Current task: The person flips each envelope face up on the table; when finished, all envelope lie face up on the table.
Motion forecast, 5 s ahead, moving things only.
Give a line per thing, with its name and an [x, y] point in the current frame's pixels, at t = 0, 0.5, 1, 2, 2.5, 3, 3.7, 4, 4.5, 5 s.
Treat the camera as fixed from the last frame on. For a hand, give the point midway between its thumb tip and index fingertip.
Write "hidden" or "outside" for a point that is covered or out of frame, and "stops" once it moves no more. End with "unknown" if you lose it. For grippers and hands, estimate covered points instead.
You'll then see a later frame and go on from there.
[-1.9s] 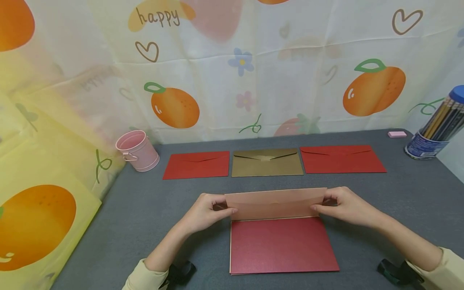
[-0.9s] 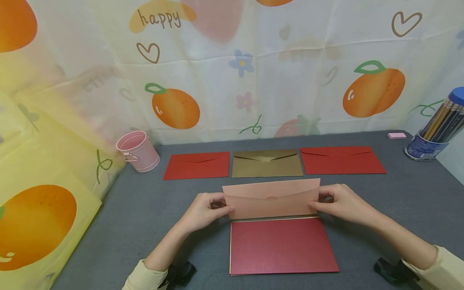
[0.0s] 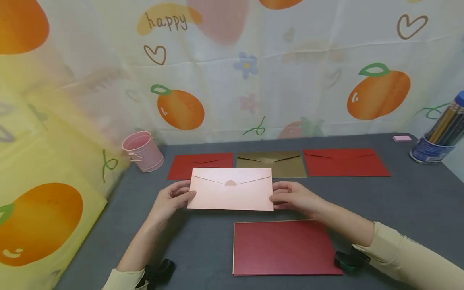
pink envelope: [231, 188] [200, 195] [191, 197] stops
left hand: [190, 186] [163, 191] [155, 195] [157, 194] [159, 191] [200, 188] [256, 234] [260, 247] [259, 255] unknown
right hand: [264, 193] [234, 195] [224, 198] [223, 198] [231, 195] [261, 188] [290, 227] [290, 242] [295, 250] [297, 249]

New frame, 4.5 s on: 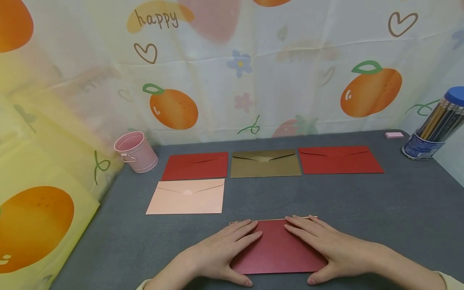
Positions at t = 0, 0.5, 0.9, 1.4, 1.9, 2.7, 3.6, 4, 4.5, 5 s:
dark red envelope: [279, 246] [279, 246] [279, 245] [279, 239] [279, 228] [276, 218] [275, 211] [272, 204] [268, 196] [266, 191]
right hand: [290, 249] [291, 248] [291, 246] [293, 241] [299, 228] [301, 216] [305, 213] [304, 203] [302, 190] [301, 186]

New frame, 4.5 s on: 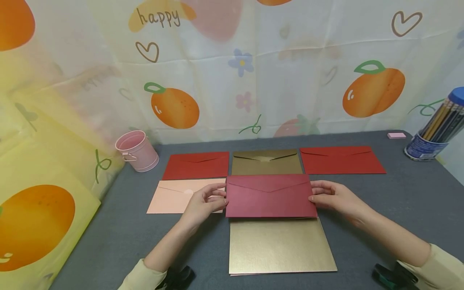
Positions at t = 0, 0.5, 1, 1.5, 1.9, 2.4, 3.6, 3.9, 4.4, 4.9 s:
left hand: [223, 193] [223, 191] [224, 191] [225, 193] [226, 195] [226, 196] [252, 233] [255, 246] [253, 250] [253, 250]
right hand: [304, 190] [303, 187] [303, 187] [302, 188] [303, 189] [302, 190] [293, 221] [291, 236] [292, 246] [293, 247]

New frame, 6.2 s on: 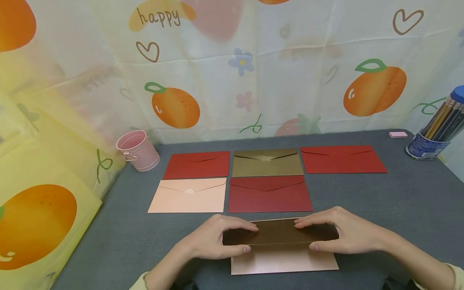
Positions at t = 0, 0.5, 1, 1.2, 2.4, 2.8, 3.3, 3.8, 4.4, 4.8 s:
gold envelope: [281, 232] [279, 221] [278, 216] [277, 219] [281, 213] [293, 199] [323, 194] [349, 189] [359, 190] [359, 192]
left hand: [249, 238] [244, 226] [242, 217] [241, 219] [231, 226] [247, 205] [273, 197] [298, 184] [302, 183] [305, 190]
right hand: [298, 234] [300, 221] [301, 214] [301, 215] [314, 217] [326, 200] [357, 191] [385, 186] [397, 186] [395, 188]

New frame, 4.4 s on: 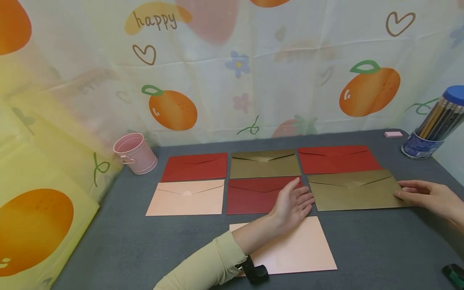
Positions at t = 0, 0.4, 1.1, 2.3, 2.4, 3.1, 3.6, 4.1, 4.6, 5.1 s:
pink envelope: [281, 246] [281, 246] [281, 246] [281, 246] [281, 246] [280, 243] [280, 231] [277, 219] [274, 220] [261, 220]
left hand: [300, 183] [303, 191] [276, 208] [256, 255] [257, 254] [256, 251] [251, 243] [245, 224] [244, 216] [230, 209]
right hand: [393, 185] [391, 188] [327, 198] [296, 248] [296, 247] [296, 246] [299, 238] [299, 221] [299, 217] [295, 211]

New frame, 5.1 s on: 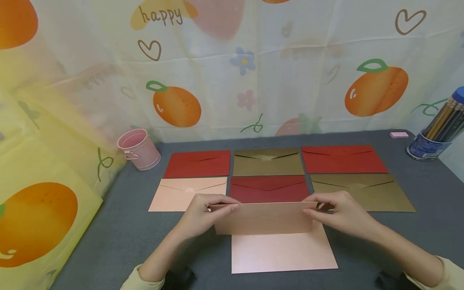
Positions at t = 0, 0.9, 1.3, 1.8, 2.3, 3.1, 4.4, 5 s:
pink envelope: [265, 218] [195, 231] [176, 234] [172, 237] stops
pink envelope: [281, 246] [281, 246] [281, 246] [281, 246] [281, 246] [281, 246] [282, 243] [281, 233]
left hand: [233, 207] [171, 204] [157, 206] [156, 212] [155, 215] [224, 220] [246, 254] [242, 246]
right hand: [298, 210] [228, 220] [211, 222] [211, 221] [216, 220] [276, 217] [298, 248] [303, 241]

